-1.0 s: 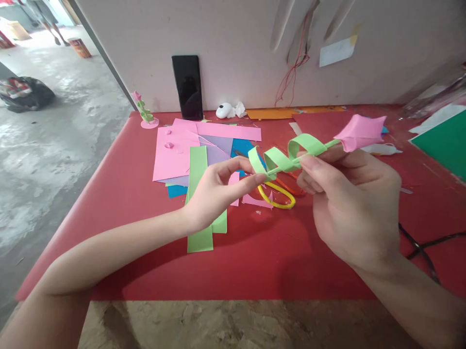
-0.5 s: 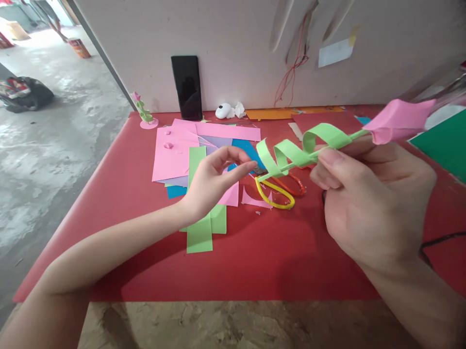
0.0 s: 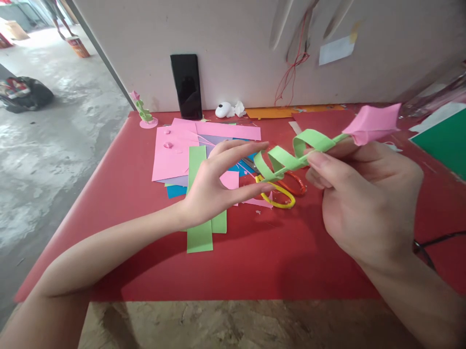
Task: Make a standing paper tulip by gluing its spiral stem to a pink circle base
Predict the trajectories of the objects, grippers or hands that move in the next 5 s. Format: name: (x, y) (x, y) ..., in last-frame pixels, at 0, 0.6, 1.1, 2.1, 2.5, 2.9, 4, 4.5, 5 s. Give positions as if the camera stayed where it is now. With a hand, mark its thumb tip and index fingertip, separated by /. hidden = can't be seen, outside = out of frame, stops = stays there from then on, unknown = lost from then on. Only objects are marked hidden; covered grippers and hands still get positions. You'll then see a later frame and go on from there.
pink paper tulip with green spiral stem: (325, 145) (323, 148) (322, 149) (294, 157) (288, 159) (287, 159) (298, 153) (286, 161) (285, 170)
left hand: (275, 190)/(275, 149) (276, 183)/(275, 175) (275, 173)/(271, 180) (266, 188)/(268, 191) (268, 184)/(262, 191) (270, 183)/(270, 191) (282, 188)/(286, 194) (280, 190)/(275, 198) (286, 191)/(256, 215)
right hand: (308, 155)/(314, 165) (302, 159)/(308, 163) (299, 159)/(308, 166) (287, 156)/(310, 174) (286, 158)/(297, 174) (286, 157)/(308, 183) (294, 153)/(315, 183) (300, 156)/(304, 180) (282, 169)/(293, 182)

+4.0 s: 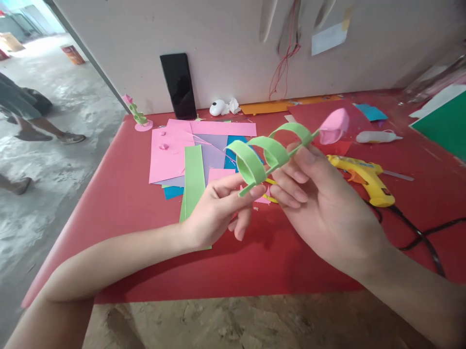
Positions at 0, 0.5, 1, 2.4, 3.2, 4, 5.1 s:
pink paper tulip with green spiral stem: (286, 148) (274, 156) (273, 166) (321, 175) (291, 186) (370, 134) (294, 136)
left hand: (272, 184)/(279, 190) (269, 186)/(267, 194) (274, 187)/(248, 213) (272, 185)/(260, 194) (280, 216)/(277, 221) (262, 194)/(272, 203) (225, 143)/(224, 160)
right hand: (281, 148)/(304, 178) (285, 151)/(292, 175) (270, 165)/(284, 177) (285, 163)/(310, 182) (273, 180)/(286, 191) (344, 143)/(359, 139) (291, 134)/(314, 148)

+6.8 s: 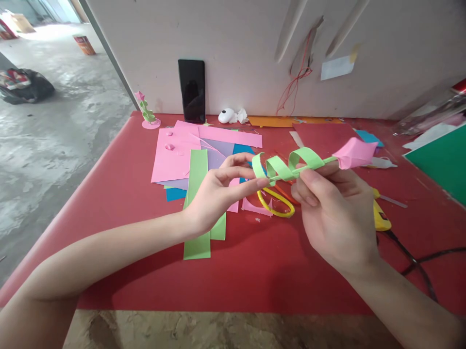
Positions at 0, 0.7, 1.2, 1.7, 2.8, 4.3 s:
pink paper tulip with green spiral stem: (312, 164) (317, 162) (326, 162) (320, 161) (290, 153) (246, 109)
left hand: (268, 180)/(261, 189) (270, 183)/(263, 188) (269, 181)/(264, 174) (271, 191)/(271, 161) (244, 188)/(251, 191) (247, 211)/(250, 213)
right hand: (296, 171)/(311, 187) (299, 172)/(312, 188) (295, 176)/(307, 172) (296, 176)/(306, 177) (283, 159)/(288, 161) (246, 111)/(248, 112)

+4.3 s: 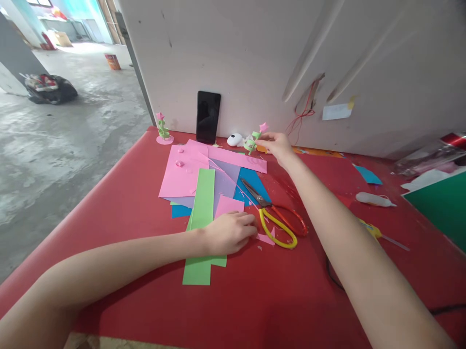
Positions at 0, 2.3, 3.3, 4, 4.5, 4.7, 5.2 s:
pink paper tulip with green spiral stem: (255, 138) (231, 147) stops
small pink paper square: (229, 207) (228, 213) (248, 193) (247, 188) (256, 200) (256, 209) (248, 255)
left hand: (248, 236)/(252, 238) (222, 231)/(223, 217) (225, 197)/(225, 181) (235, 190)/(227, 201) (241, 195)/(239, 185) (244, 213)/(244, 212) (255, 267)/(248, 256)

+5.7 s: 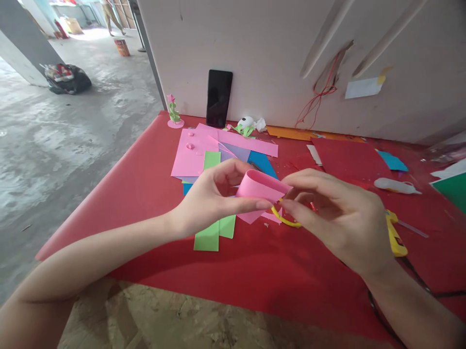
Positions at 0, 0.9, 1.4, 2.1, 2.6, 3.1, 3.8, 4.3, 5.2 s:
small pink paper square: (259, 194) (261, 211) (258, 210) (257, 211) (261, 217) (262, 219) (267, 210) (254, 208) (261, 207)
left hand: (278, 214)/(258, 186) (274, 207)/(270, 207) (272, 205)/(265, 205) (269, 204)/(259, 205) (274, 207)/(267, 210) (271, 211)/(242, 223) (268, 197)/(239, 221) (260, 196)/(226, 208) (260, 189)/(233, 209)
right hand: (278, 194)/(277, 196) (283, 208)/(282, 214) (279, 207)/(277, 212) (272, 198)/(271, 210) (277, 205)/(278, 216) (268, 202)/(277, 213) (271, 192)/(284, 201) (258, 191)/(269, 200) (251, 216)/(246, 215)

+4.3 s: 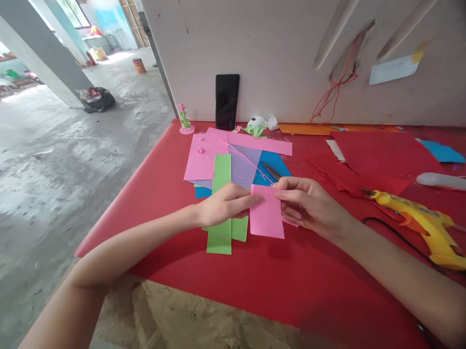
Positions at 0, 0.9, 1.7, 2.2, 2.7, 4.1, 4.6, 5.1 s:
small pink paper square: (267, 211) (272, 210) (264, 233) (271, 216) (276, 205) (273, 197) (277, 197) (252, 192)
scissors with yellow and red handles: (277, 175) (277, 175) (277, 175) (277, 175) (277, 175) (277, 175) (277, 175) (287, 191)
left hand: (272, 198)/(237, 211) (270, 192)/(243, 212) (272, 196)/(240, 218) (274, 201)/(246, 219) (277, 205)/(240, 217) (278, 200)/(254, 232) (267, 189)/(259, 220) (264, 201)/(256, 212)
right hand: (269, 194)/(282, 202) (262, 219)/(258, 218) (256, 233)/(274, 245) (263, 211)/(276, 229) (270, 197)/(283, 212) (280, 201)/(293, 215) (278, 204)/(294, 205) (291, 198)/(290, 198)

